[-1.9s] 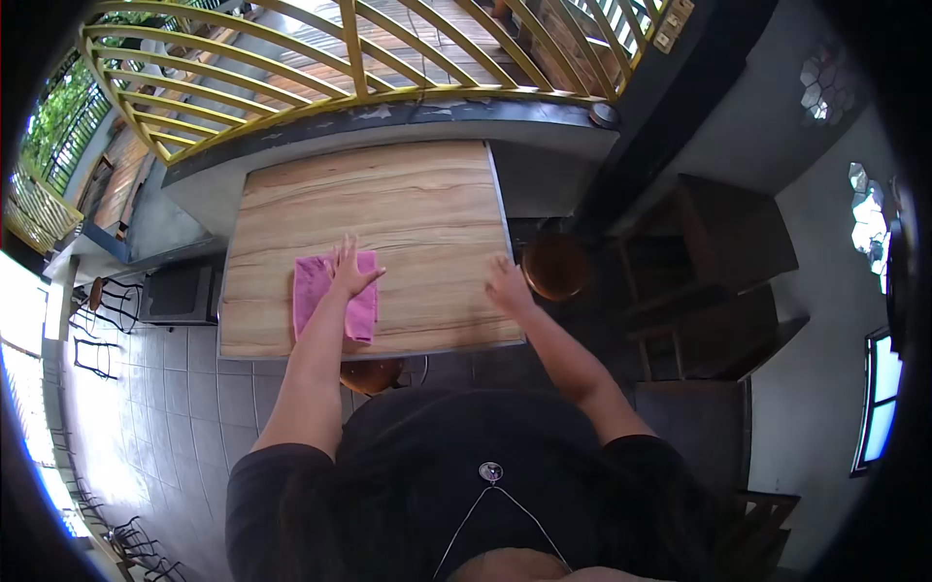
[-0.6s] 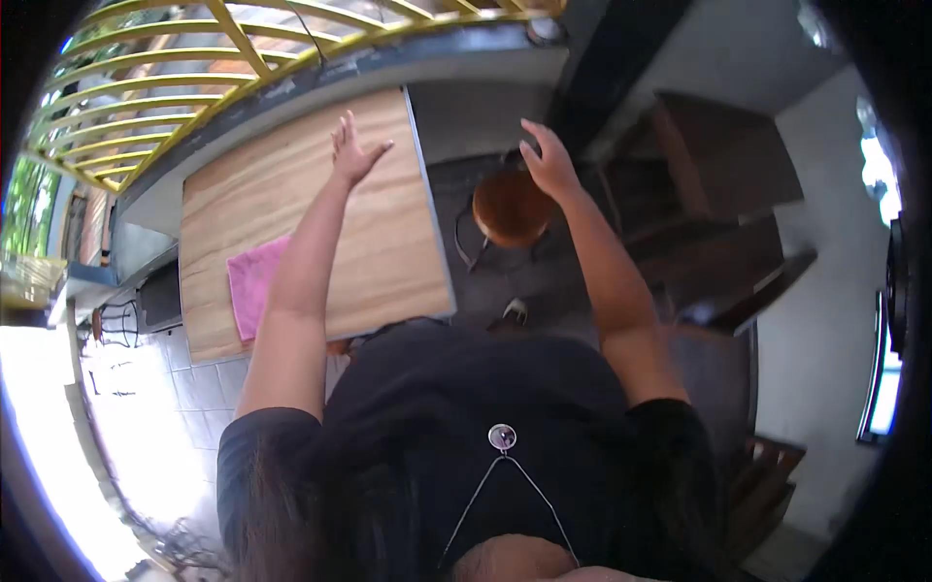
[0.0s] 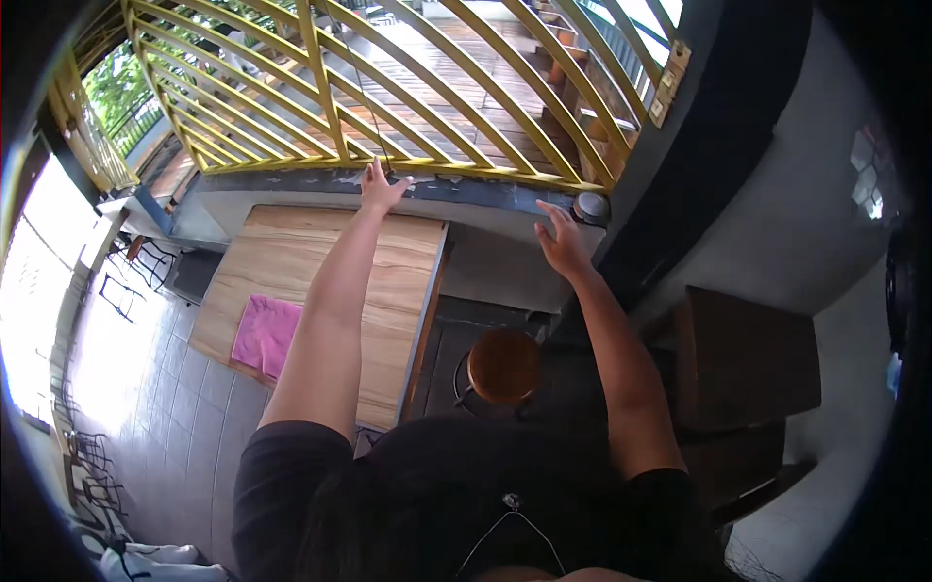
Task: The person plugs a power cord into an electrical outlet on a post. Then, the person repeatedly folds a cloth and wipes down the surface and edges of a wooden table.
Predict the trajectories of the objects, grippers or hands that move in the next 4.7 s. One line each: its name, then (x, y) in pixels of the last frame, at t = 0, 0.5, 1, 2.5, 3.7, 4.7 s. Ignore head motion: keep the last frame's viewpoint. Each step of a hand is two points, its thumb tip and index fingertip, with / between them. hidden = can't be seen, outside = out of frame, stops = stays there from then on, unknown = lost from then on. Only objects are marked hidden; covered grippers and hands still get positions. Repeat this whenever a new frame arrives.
black power cord: (371, 116) (371, 116) (384, 85) (611, 37) (603, 25) (642, 11)
left hand: (412, 179)/(372, 154) (404, 161)/(373, 151) (420, 148)/(422, 154) (673, 52)/(671, 40) (684, 53)/(681, 48) (527, 101)/(495, 67)
right hand: (539, 225)/(541, 202) (496, 178)/(496, 157) (530, 170)/(531, 152) (674, 97)/(684, 81) (673, 96)/(680, 82) (567, 103)/(570, 76)

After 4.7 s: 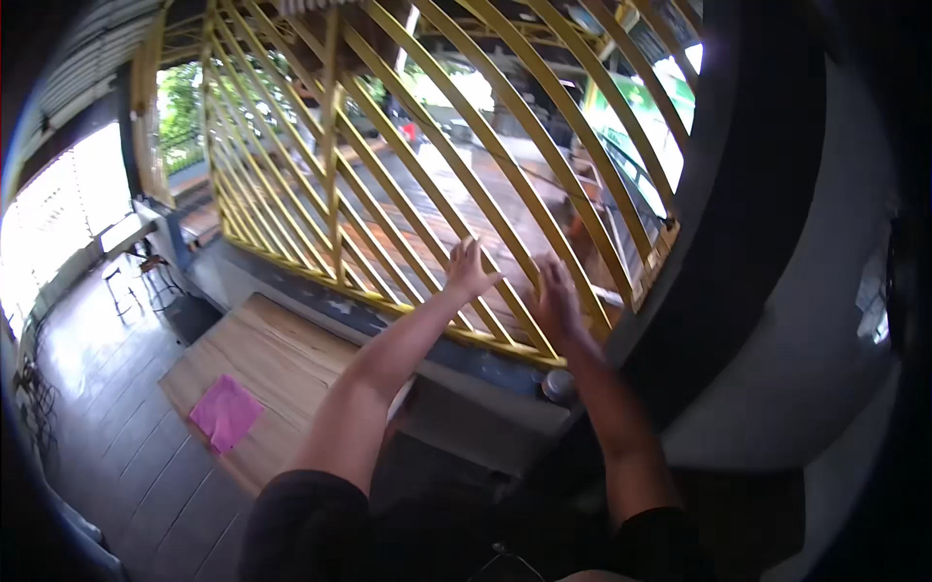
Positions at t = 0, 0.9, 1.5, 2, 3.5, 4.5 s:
left hand: (502, 276)/(478, 234) (268, 333)/(241, 300) (238, 399)/(225, 370) (220, 420)/(213, 400) (240, 385)/(243, 382) (220, 385)/(227, 370)
right hand: (530, 289)/(538, 259) (300, 388)/(306, 354) (282, 397)/(284, 370) (256, 443)/(263, 424) (243, 436)/(260, 436) (221, 418)/(236, 403)

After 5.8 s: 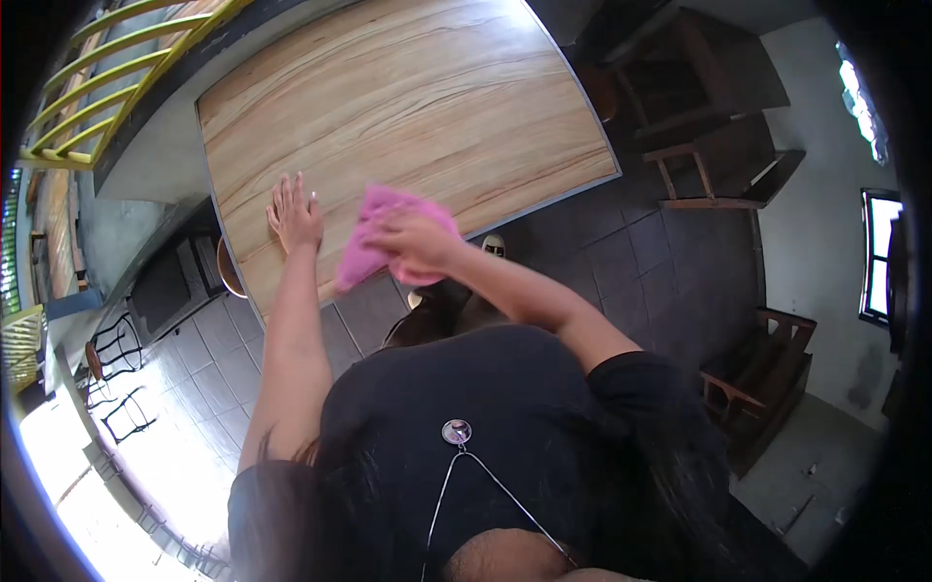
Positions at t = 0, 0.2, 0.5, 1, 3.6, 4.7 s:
pink cloth: (390, 236) (531, 160) (560, 132) (545, 143) (526, 121) (440, 204)
right hand: (396, 245)/(376, 230) (537, 158)/(535, 136) (576, 137)/(574, 107) (536, 156)/(541, 115) (506, 120)/(516, 105) (429, 241)/(402, 224)

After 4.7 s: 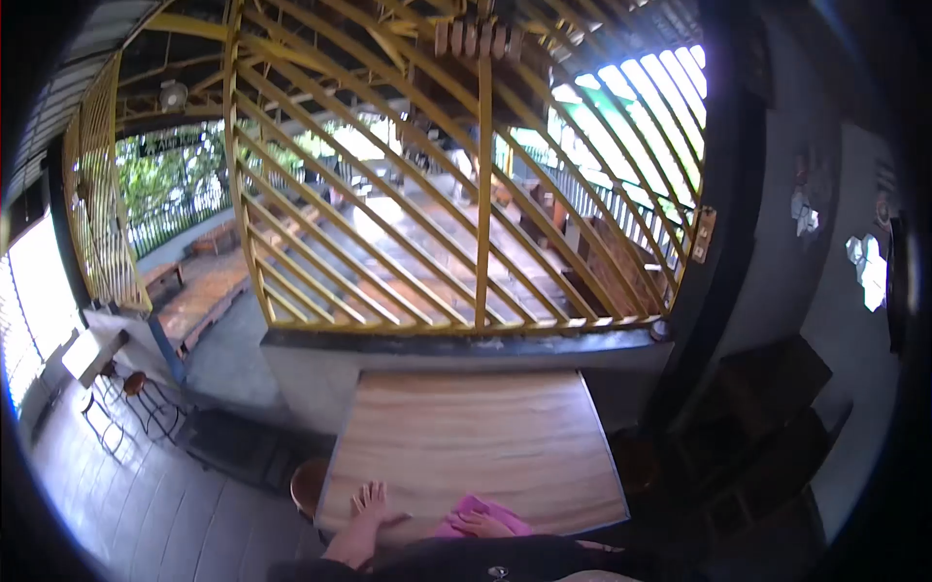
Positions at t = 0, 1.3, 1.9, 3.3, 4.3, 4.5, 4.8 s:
pink cloth: (486, 518) (410, 505) (453, 508) (385, 418) (458, 483) (458, 496) (450, 494)
left hand: (410, 516)/(378, 479) (357, 498)/(353, 478) (357, 483)/(352, 466) (355, 482)/(350, 462) (357, 481)/(353, 463) (357, 480)/(352, 463) (395, 470)/(385, 447)
right hand: (468, 538)/(455, 520) (405, 516)/(404, 505) (446, 515)/(452, 498) (389, 426)/(383, 421) (451, 479)/(468, 464) (459, 479)/(481, 468) (460, 484)/(469, 477)

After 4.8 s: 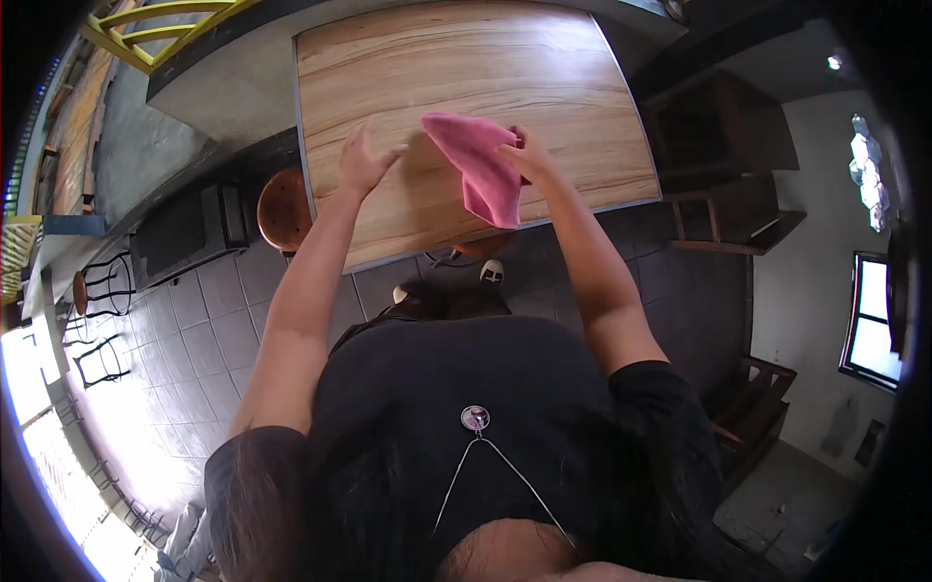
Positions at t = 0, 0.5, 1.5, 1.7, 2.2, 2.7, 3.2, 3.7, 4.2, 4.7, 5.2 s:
pink cloth: (482, 163) (510, 191) (430, 198) (431, 198) (436, 208) (448, 205) (457, 220) (396, 230) (480, 217) (477, 220) (466, 182)
left hand: (401, 148)/(372, 120) (425, 155)/(452, 155) (381, 220)/(360, 199) (386, 220)/(370, 203) (403, 246)/(389, 236) (303, 239)/(304, 230) (340, 242)/(348, 195) (343, 223)/(346, 194) (464, 206)/(451, 187) (441, 277)/(455, 235) (438, 148)/(429, 129)
right hand: (496, 147)/(501, 135) (571, 140)/(566, 121) (456, 187)/(489, 161) (465, 201)/(495, 177) (473, 202)/(493, 170) (388, 200)/(399, 169) (416, 241)/(413, 218) (366, 286)/(347, 247) (510, 243)/(484, 223) (509, 220)/(516, 187) (488, 197)/(505, 155)

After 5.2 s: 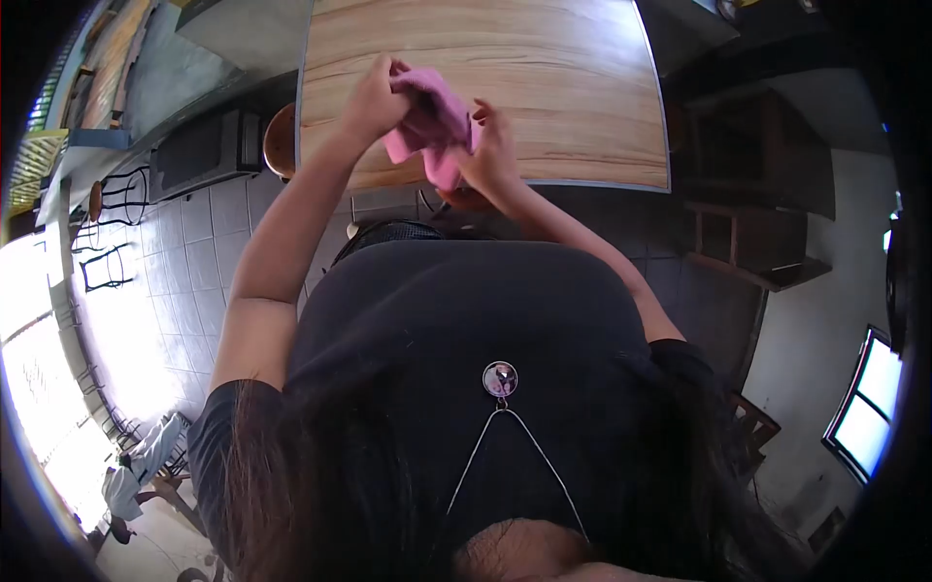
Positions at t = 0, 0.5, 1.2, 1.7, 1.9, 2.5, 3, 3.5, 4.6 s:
pink cloth: (431, 122) (493, 59) (482, 59) (450, 84) (448, 58) (467, 61) (490, 65) (468, 87) (464, 111)
left hand: (407, 86)/(402, 67) (377, 3)/outside (397, 18)/(390, 20) (451, 22)/(454, 28) (447, 6)/(446, 16) (466, 33)/(489, 5) (414, 13)/outside (425, 133)/(429, 127) (390, 103)/(373, 72)
right hand: (452, 140)/(477, 100) (572, 15)/(575, 1) (557, 15)/(558, 30) (459, 27)/(465, 28) (467, 3)/(470, 14) (534, 20)/outside (555, 30)/(554, 5) (511, 143)/(503, 136) (460, 135)/(452, 96)

